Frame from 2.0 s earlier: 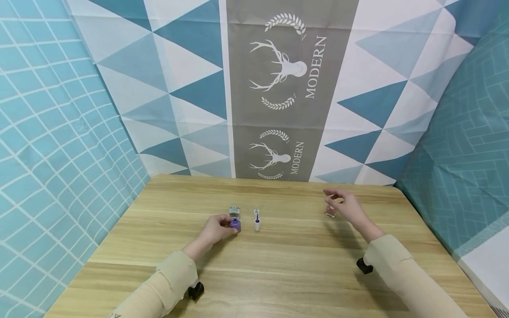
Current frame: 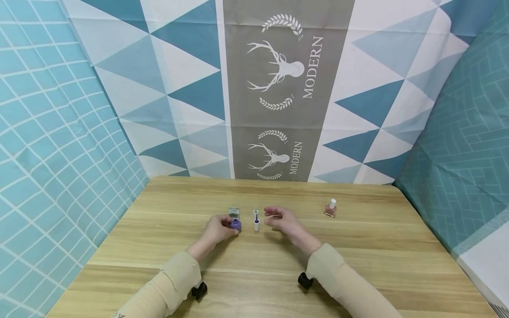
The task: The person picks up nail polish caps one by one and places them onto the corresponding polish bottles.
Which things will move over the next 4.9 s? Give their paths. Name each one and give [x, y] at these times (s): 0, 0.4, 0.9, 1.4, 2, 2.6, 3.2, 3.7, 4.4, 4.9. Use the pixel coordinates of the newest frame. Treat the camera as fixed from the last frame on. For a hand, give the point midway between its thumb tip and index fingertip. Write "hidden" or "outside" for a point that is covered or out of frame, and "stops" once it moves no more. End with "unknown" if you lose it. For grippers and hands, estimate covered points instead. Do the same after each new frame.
purple nail polish bottle: [236, 226] [236, 226] [236, 225] [236, 226] [236, 226] [237, 222] [239, 216] [244, 207] [260, 204] [272, 207]
white nail polish cap with purple brush: [257, 225] [257, 225] [256, 225] [257, 226] [267, 223] [283, 211] [300, 199] [313, 190] [321, 180] [317, 184]
left hand: [230, 230] [231, 230] [231, 230] [231, 230] [230, 230] [232, 226] [236, 219] [240, 211] [257, 206] [270, 211]
right hand: [261, 217] [255, 223] [252, 228] [252, 229] [262, 227] [278, 217] [295, 205] [308, 194] [316, 186] [314, 191]

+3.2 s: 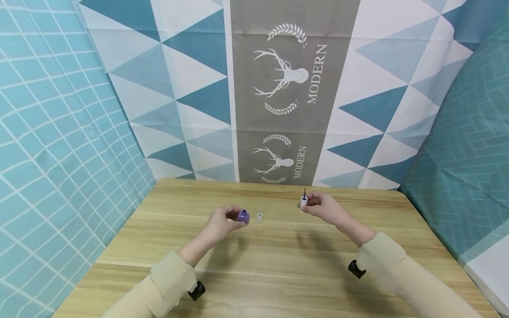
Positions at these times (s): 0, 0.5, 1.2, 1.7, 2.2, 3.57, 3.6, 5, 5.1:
purple nail polish bottle: [243, 217] [248, 209] [264, 205] [276, 208] [283, 215] [291, 222] [291, 222] [293, 225] [294, 225]
white nail polish cap with purple brush: [304, 202] [317, 192] [324, 182] [320, 187] [316, 193] [316, 199] [316, 199] [311, 209] [310, 209]
left hand: [240, 221] [245, 213] [261, 207] [274, 213] [281, 218] [289, 224] [289, 224] [293, 227] [294, 228]
right hand: [298, 207] [312, 197] [319, 188] [317, 193] [314, 197] [314, 200] [314, 200] [306, 211] [305, 211]

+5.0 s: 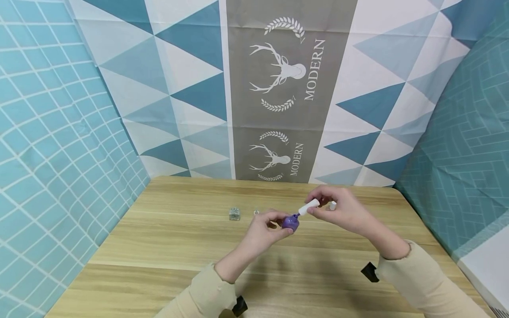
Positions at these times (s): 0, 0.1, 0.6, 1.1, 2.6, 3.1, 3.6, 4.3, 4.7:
white nail polish cap with purple brush: [309, 208] [308, 208] [302, 209] [300, 209] stops
right hand: [304, 209] [303, 210] [298, 211] [296, 206] [295, 209] [292, 202] stops

